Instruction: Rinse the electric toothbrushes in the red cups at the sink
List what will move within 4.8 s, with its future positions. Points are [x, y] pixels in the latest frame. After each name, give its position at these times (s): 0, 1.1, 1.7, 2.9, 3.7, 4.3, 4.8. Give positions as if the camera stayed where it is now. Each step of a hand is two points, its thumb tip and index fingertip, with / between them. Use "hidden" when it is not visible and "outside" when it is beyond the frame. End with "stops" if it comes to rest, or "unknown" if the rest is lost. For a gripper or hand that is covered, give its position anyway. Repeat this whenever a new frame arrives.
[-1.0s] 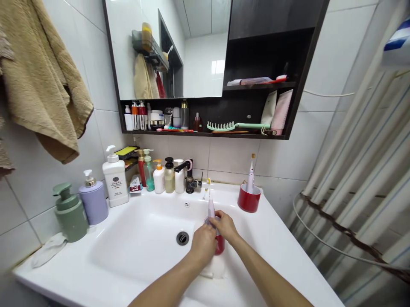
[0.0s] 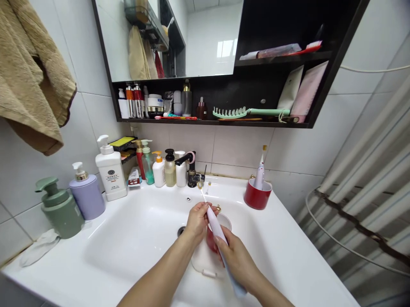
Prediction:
pink-to-blue electric toothbrush handle: [224, 247] [219, 250] [218, 256] [226, 238] [220, 249] [225, 247] [225, 247]
white brush head with yellow bristles: [202, 191] [199, 192] [193, 203] [216, 188] stops
white brush head with yellow bristles: [209, 187] [209, 187] [209, 187] [210, 186] [202, 193] [208, 190] [212, 188]
left hand: [210, 204]/[210, 206] [206, 204]/[207, 205] [197, 201]/[198, 202] [208, 193]/[209, 193] [210, 201]/[208, 204] [214, 201]/[215, 205] [217, 199]/[218, 204]
right hand: [217, 236]/[211, 231] [212, 237]/[207, 237] [212, 243]/[207, 245] [222, 236]/[216, 231] [216, 242]/[211, 244] [220, 237]/[215, 232] [221, 234]/[217, 242]

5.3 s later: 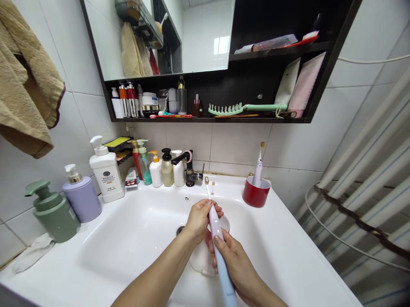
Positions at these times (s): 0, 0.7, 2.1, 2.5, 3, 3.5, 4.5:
red cup with gold ornament: [220, 231] [220, 231] [234, 184] [230, 185] stops
red cup with gold ornament: [256, 191] [256, 191] [256, 191] [256, 191] [256, 191] [261, 206] [216, 232]
pink-to-blue electric toothbrush handle: [220, 248] [224, 203] [232, 170] stops
pink electric toothbrush handle with cartoon print: [258, 174] [258, 174] [258, 174] [258, 174] [258, 174] [267, 186] [203, 214]
white brush head with yellow bristles: [208, 187] [239, 159] [233, 146] stops
white brush head with yellow bristles: [261, 149] [261, 149] [261, 149] [261, 149] [261, 149] [272, 155] [183, 164]
left hand: [213, 199]/[215, 204] [213, 216]/[216, 210] [231, 182]/[232, 172] [248, 177]/[223, 149] [219, 176]/[233, 204] [225, 199]/[225, 208] [199, 189]/[197, 185]
right hand: [216, 233]/[210, 238] [225, 195]/[222, 195] [237, 185]/[241, 177] [248, 176]/[264, 151] [250, 174]/[250, 192] [259, 206]/[260, 208] [220, 236]/[220, 219]

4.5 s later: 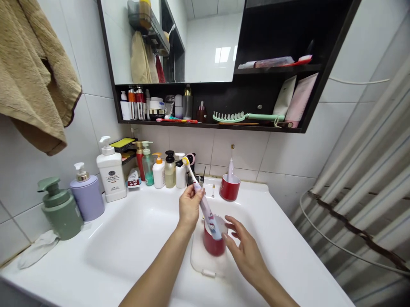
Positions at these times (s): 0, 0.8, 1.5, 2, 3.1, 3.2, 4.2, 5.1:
pink electric toothbrush handle with cartoon print: [208, 214] [221, 241] [215, 243] [220, 234] [216, 242] [213, 243] [215, 243] [217, 243]
white brush head with yellow bristles: [213, 189] [213, 189] [213, 189] [213, 189] [197, 189] [196, 190] [199, 190] [205, 190]
white brush head with yellow bristles: [188, 166] [200, 188] [191, 184] hidden [207, 189] stops
left hand: [205, 191]/[202, 187] [207, 199]/[207, 199] [196, 195]/[198, 196] unknown
right hand: [224, 235]/[223, 220] [219, 236]/[218, 248] [213, 244]/[211, 251] [219, 238]/[210, 238] [215, 241]/[212, 248] [213, 243]/[210, 248] [216, 239]/[208, 246] [216, 237]/[212, 248]

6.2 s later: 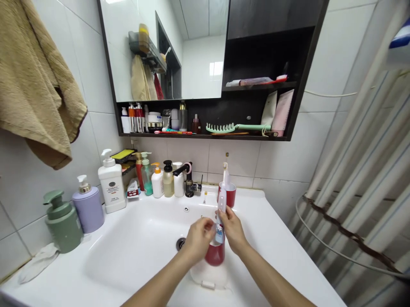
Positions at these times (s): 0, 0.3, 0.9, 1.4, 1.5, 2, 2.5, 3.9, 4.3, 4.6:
red cup with gold ornament: [229, 195] [229, 195] [229, 195] [229, 195] [227, 192] [226, 227] [220, 244] [217, 234] stops
red cup with gold ornament: [215, 249] [215, 250] [255, 221] [252, 202] [250, 201] stops
pink-to-blue electric toothbrush handle: [227, 177] [227, 177] [227, 177] [227, 177] [228, 178] [224, 205] [222, 215] [217, 251] [215, 256] [217, 246]
pink electric toothbrush handle with cartoon print: [220, 215] [216, 222] [255, 200] [253, 185] [251, 184] [247, 183] stops
white brush head with yellow bristles: [225, 172] [216, 189] [255, 169] [253, 162] [252, 162] [247, 162] stops
white brush head with yellow bristles: [227, 157] [227, 157] [227, 157] [227, 157] [228, 158] [227, 178] [235, 180] [198, 201] [191, 205] [214, 192]
left hand: [212, 230]/[215, 225] [210, 252]/[217, 251] [250, 220]/[256, 223] [246, 200]/[251, 197] [240, 198]/[244, 194] [225, 230]/[228, 232] [217, 240]/[220, 236] [205, 208]/[206, 210] [197, 205]/[198, 206] [213, 200]/[211, 201]
right hand: [219, 210]/[216, 207] [214, 223]/[211, 223] [252, 199]/[249, 198] [251, 186]/[249, 184] [251, 186]/[250, 184] [227, 203]/[228, 198] [223, 206]/[222, 211] [211, 243]/[210, 249] [211, 249]/[210, 254] [213, 242]/[211, 246]

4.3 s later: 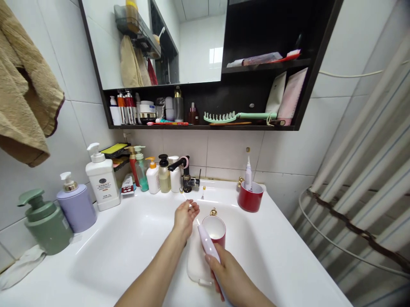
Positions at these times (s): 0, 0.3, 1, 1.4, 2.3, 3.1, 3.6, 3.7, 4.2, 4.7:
red cup with gold ornament: [215, 232] [215, 232] [215, 232] [215, 232] [215, 232] [215, 232] [215, 232] [215, 232] [216, 242] [227, 194]
pink-to-blue electric toothbrush handle: [212, 258] [215, 247] [220, 244] [213, 257] [215, 257] [216, 255] [218, 216] [218, 210] [214, 213] [225, 176]
white brush head with yellow bristles: [188, 202] [212, 187] [208, 192] stops
white brush head with yellow bristles: [203, 191] [203, 191] [201, 191] [195, 199] [195, 196] [202, 197] [226, 168] [231, 163] [212, 183] [225, 152]
left hand: [194, 203]/[195, 204] [212, 196]/[209, 197] [203, 198]/[201, 197] [201, 205]/[199, 208] [202, 204]/[201, 208] [209, 207]/[211, 213] [201, 203]/[204, 205] [202, 211]/[204, 210] [213, 242]/[218, 240] [225, 194]/[228, 195]
right hand: [208, 251]/[206, 256] [210, 245]/[208, 248] [214, 241]/[213, 244] [207, 249]/[205, 252] [209, 247]/[206, 254] [209, 243]/[210, 253] unknown

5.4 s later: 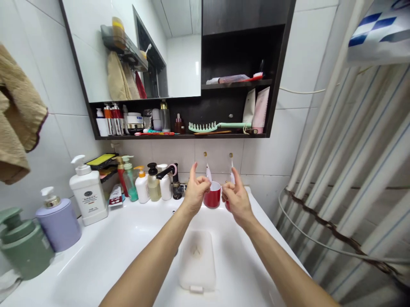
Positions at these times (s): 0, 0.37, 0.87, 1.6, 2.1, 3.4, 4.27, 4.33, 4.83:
red cup with gold ornament: [229, 200] [231, 200] [233, 200] [209, 235] [206, 237] stops
pink electric toothbrush handle with cartoon print: [233, 177] [233, 177] [232, 178] [223, 216] hidden [191, 248] [191, 259] [189, 262] hidden
white brush head with yellow bristles: [231, 160] [231, 160] [232, 160] [220, 184] hidden [176, 202] [173, 207] [165, 204] [194, 195]
left hand: [211, 184]/[198, 165] [211, 186]/[217, 181] [203, 195]/[210, 220] [220, 213]/[216, 207] unknown
right hand: [225, 188]/[233, 171] [233, 184]/[222, 183] [230, 186]/[231, 188] [211, 245]/[213, 238] [209, 252]/[209, 243] [193, 249]/[194, 260] [190, 257]/[193, 272] [191, 260]/[194, 275] unknown

